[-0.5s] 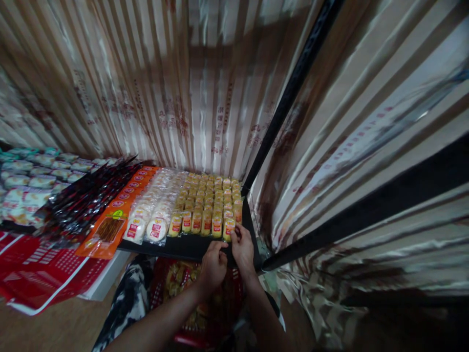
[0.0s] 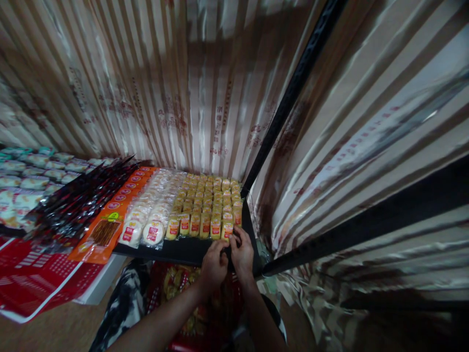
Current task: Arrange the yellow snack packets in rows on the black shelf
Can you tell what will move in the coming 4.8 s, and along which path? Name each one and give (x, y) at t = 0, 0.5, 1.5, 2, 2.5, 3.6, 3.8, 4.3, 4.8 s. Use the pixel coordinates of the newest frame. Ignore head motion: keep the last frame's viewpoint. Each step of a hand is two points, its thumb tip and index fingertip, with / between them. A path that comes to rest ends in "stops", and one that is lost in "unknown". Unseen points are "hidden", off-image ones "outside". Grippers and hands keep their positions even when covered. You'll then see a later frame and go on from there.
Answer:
yellow snack packet: hidden hidden hidden hidden hidden (244, 247) (245, 237) (239, 229) (239, 226)
left hand: (223, 258)/(231, 247) (223, 258)/(231, 244) (211, 289)/(217, 291) unknown
right hand: (232, 235)/(233, 227) (231, 235)/(230, 228) (212, 283)/(208, 284) unknown

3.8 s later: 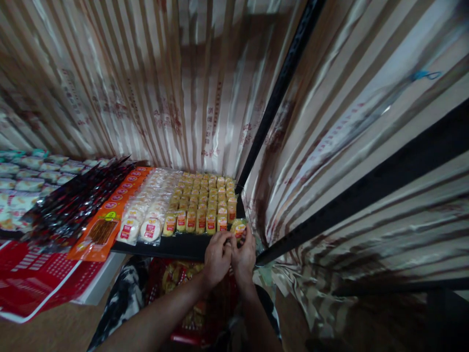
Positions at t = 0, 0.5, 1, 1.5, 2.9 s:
yellow snack packet: (239, 230) (233, 223) (233, 220) (233, 221) (229, 215)
left hand: (227, 245)/(235, 237) (218, 251)/(229, 238) (220, 248)/(229, 236) (222, 244)/(232, 233) (228, 237)/(230, 224)
right hand: (236, 236)/(246, 224) (232, 225)/(238, 221) (234, 227)/(234, 225) (234, 227)/(234, 226) (237, 209)/(236, 203)

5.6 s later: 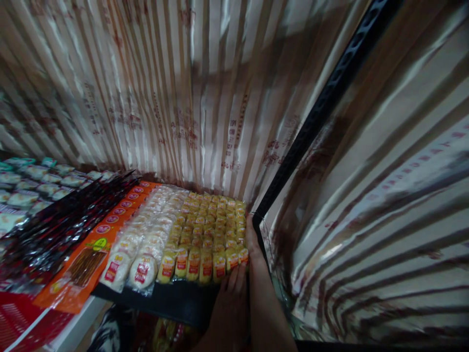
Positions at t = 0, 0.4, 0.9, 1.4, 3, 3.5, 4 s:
left hand: (245, 298)/(253, 271) (250, 301)/(248, 271) (248, 300)/(249, 278) outside unknown

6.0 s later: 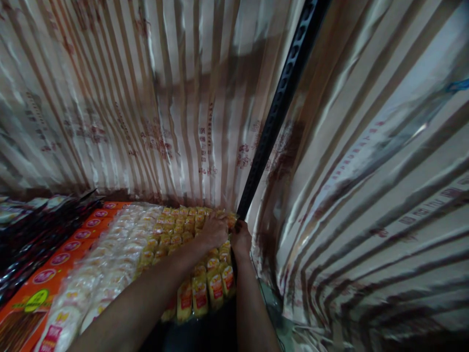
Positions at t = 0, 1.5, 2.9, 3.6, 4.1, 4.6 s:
left hand: (227, 229)/(234, 231) (229, 275)/(244, 270) outside outside outside outside
right hand: (234, 228)/(236, 219) (247, 251)/(246, 241) outside outside outside outside

